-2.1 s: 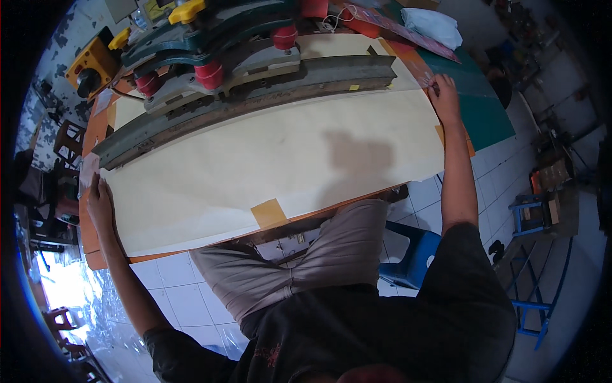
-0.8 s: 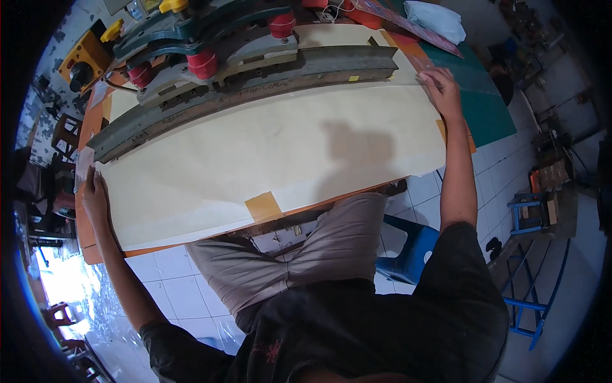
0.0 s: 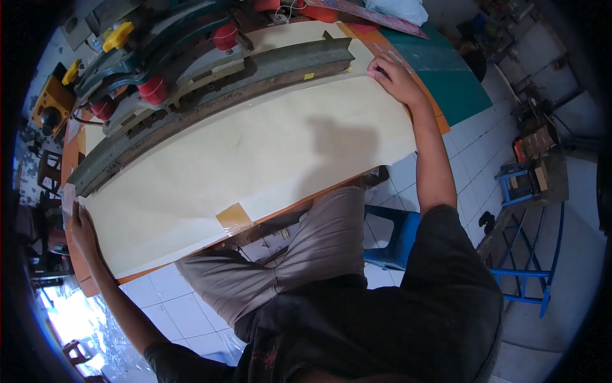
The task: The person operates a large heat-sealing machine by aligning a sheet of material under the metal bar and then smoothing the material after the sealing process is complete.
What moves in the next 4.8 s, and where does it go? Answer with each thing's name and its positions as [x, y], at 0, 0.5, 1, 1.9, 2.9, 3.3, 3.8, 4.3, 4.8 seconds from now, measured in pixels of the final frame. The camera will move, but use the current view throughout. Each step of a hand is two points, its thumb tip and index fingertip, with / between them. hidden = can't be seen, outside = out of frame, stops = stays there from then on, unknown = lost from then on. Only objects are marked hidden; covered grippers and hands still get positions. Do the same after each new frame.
right hand: [372, 74]/[374, 71] [399, 63]/[402, 63] [391, 56]/[400, 67] [407, 52]/[415, 60] [408, 51]/[415, 58] [408, 51]/[415, 57] [411, 51]/[415, 57] [409, 55]/[413, 60] [407, 55]/[414, 59]

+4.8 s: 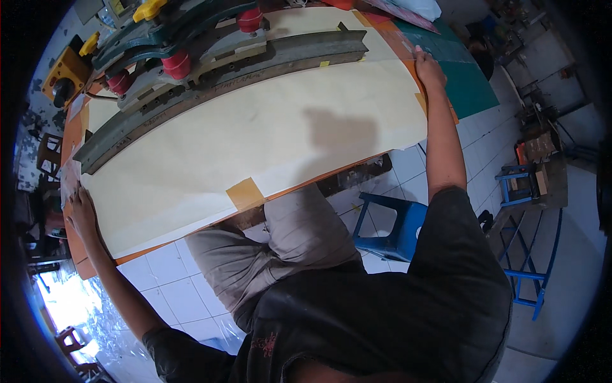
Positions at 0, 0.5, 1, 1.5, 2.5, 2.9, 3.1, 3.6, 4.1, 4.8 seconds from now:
clear plastic sheet: [220, 97] [216, 96] [209, 101] stops
left hand: [84, 191]/[77, 185] [85, 190]/[78, 183] [80, 191]/[79, 188] [60, 203]/[58, 196] [196, 247]/[196, 246] [274, 229]/[274, 212] [264, 219]/[261, 203] [267, 192]/[259, 182] [271, 179]/[266, 169] [271, 178]/[264, 168]

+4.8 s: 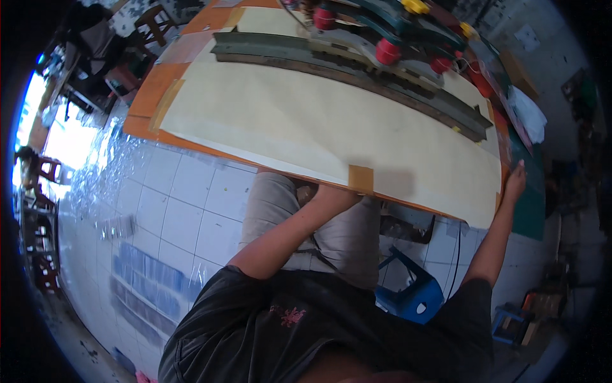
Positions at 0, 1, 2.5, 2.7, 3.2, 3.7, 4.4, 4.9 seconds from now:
left hand: [364, 182]/[365, 171] [359, 182]/[358, 176] [363, 183]/[362, 178] [362, 183]/[362, 177] [360, 183]/[361, 177] [360, 183]/[362, 177] [356, 184]/[353, 179] [356, 184]/[352, 181]
right hand: [520, 162]/[521, 163] [522, 162]/[519, 164] [522, 163]/[522, 163] [521, 163]/[523, 163] [522, 163]/[525, 164] [523, 164]/[524, 164] [522, 163]/[522, 164] [508, 155]/[511, 148]

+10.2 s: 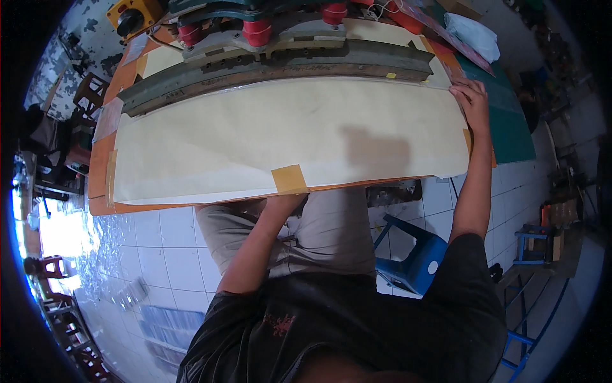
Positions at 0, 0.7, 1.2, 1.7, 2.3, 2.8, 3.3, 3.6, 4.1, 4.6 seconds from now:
clear plastic sheet: [271, 81] [282, 82] [289, 78] [289, 78] [277, 83] [270, 88] [272, 87] stops
left hand: [305, 179]/[302, 174] [319, 175]/[315, 157] [320, 173]/[314, 151] [319, 170]/[313, 151] [313, 172]/[307, 156] [312, 173]/[306, 158] stops
right hand: [455, 91]/[455, 86] [457, 91]/[457, 86] [457, 88]/[458, 84] [457, 89]/[458, 84] [459, 94]/[459, 90] [459, 100]/[461, 103] [460, 93]/[463, 93] [467, 92]/[470, 92] [462, 93]/[463, 87] [464, 92]/[465, 89]

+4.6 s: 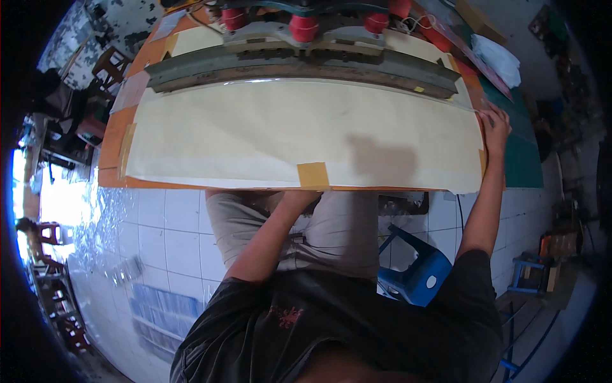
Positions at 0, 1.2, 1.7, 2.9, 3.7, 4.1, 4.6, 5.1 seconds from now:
clear plastic sheet: [302, 80] [342, 87] [335, 91] [300, 87] stops
left hand: [330, 174]/[325, 161] [334, 185]/[334, 176] [330, 186]/[332, 175] [325, 189]/[324, 177] [322, 182]/[318, 180] stops
right hand: [483, 114]/[484, 111] [493, 119]/[495, 117] [492, 121]/[495, 118] [489, 119]/[491, 117] [488, 118]/[490, 114] stops

